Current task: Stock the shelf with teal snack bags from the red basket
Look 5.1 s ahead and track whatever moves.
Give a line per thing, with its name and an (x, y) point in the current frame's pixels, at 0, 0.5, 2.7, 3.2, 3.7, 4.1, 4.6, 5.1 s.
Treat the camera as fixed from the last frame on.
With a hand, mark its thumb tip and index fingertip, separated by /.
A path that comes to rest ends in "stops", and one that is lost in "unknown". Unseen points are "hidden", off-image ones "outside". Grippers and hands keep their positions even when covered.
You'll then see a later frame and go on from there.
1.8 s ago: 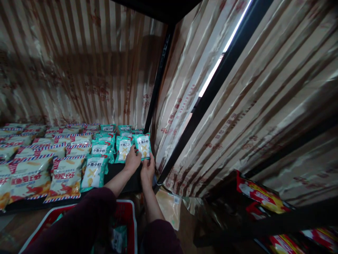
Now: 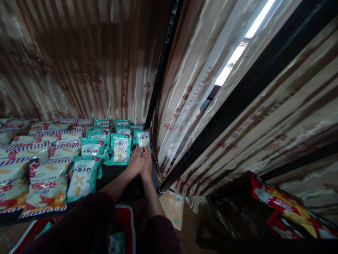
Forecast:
teal snack bag: hidden hidden (69, 251) outside outside outside outside outside
left hand: (143, 153)/(145, 149) (141, 151)/(144, 149) outside outside outside outside outside outside
right hand: (142, 155)/(143, 146) (140, 155)/(141, 146) outside/(81, 244) outside outside outside outside outside

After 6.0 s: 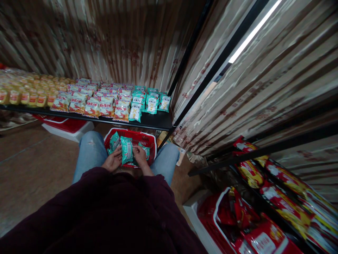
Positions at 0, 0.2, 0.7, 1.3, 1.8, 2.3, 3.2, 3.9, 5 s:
teal snack bag: (127, 150) (127, 148) (131, 146) (129, 147) (138, 141) (154, 130) (162, 116) (164, 111) (166, 109)
left hand: (122, 152)/(123, 146) (122, 153)/(123, 145) (122, 152)/(124, 147) (128, 146)/(127, 145) (139, 139)/(136, 137) (156, 128)/(152, 127) (162, 115)/(159, 114) (164, 110)/(163, 109) (166, 110)/(164, 106)
right hand: (133, 149)/(132, 147) (133, 148)/(132, 146) (131, 150)/(133, 145) (134, 146)/(133, 144) (142, 140)/(143, 137) (159, 129)/(157, 128) (163, 123)/(167, 117) (169, 117)/(172, 113) (166, 117)/(169, 114)

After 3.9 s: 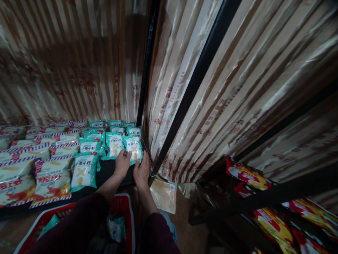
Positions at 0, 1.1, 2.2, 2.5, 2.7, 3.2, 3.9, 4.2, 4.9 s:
teal snack bag: (50, 226) (50, 226) (50, 226) (50, 226) (50, 226) (50, 226) (72, 234) (91, 237) (75, 252)
left hand: (131, 152)/(129, 150) (135, 150)/(131, 143) (135, 156)/(135, 150) (135, 157)/(135, 150) (132, 169)/(134, 162) (104, 220)/(112, 211) outside/(51, 246) outside outside
right hand: (139, 161)/(144, 152) (136, 159)/(140, 152) (138, 159)/(140, 151) (138, 159)/(140, 150) (137, 164)/(136, 154) (107, 209)/(99, 200) unknown

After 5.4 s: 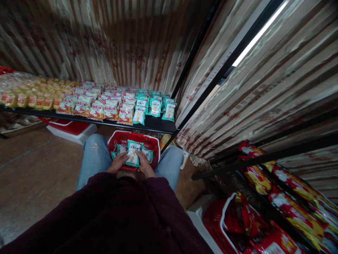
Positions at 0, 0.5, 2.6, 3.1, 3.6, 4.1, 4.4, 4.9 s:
teal snack bag: (134, 153) (137, 154) (134, 148) (134, 149) (140, 145) (155, 133) (161, 128) (166, 121)
left hand: (129, 156)/(128, 154) (133, 157)/(134, 151) (129, 155)/(129, 151) (135, 154)/(133, 151) (140, 149)/(137, 145) (155, 136)/(152, 132) (160, 131)/(157, 127) (164, 124)/(163, 120)
right hand: (136, 151)/(136, 150) (140, 150)/(140, 149) (138, 150)/(137, 150) (140, 150)/(139, 151) (148, 148)/(146, 145) (160, 137)/(161, 134) (167, 132)/(168, 129) (171, 124)/(175, 120)

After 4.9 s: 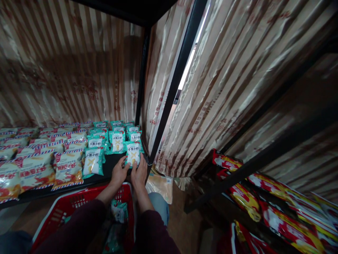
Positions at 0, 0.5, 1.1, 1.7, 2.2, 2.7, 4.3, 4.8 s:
teal snack bag: (133, 155) (136, 148) (137, 147) (138, 147) (138, 147) (138, 147) (135, 151) (135, 151)
left hand: (129, 163)/(127, 157) (132, 157)/(130, 151) (134, 156)/(132, 151) (134, 155)/(132, 147) (134, 156)/(133, 149) (133, 156)/(131, 152) (76, 230)/(78, 225) unknown
right hand: (137, 162)/(141, 154) (138, 157)/(141, 148) (140, 155)/(143, 147) (139, 155)/(142, 147) (139, 157)/(142, 147) (138, 158)/(141, 149) (98, 233)/(95, 233) (95, 230)/(91, 231)

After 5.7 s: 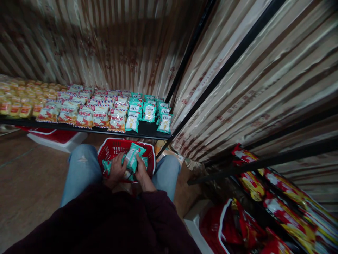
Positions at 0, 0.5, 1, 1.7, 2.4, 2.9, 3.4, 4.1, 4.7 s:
teal snack bag: (134, 157) (136, 158) (128, 157) (130, 165) (128, 166) (126, 157) (130, 155) (137, 151) (141, 149)
left hand: (125, 160)/(125, 153) (134, 172)/(134, 161) (131, 165)/(126, 154) unknown
right hand: (137, 154)/(132, 155) (139, 156)/(134, 157) (137, 158)/(133, 157) (136, 158)/(135, 159) (135, 158)/(134, 158) (130, 160)/(130, 158) (134, 159)/(136, 154) (142, 155)/(143, 151) (145, 154)/(147, 150)

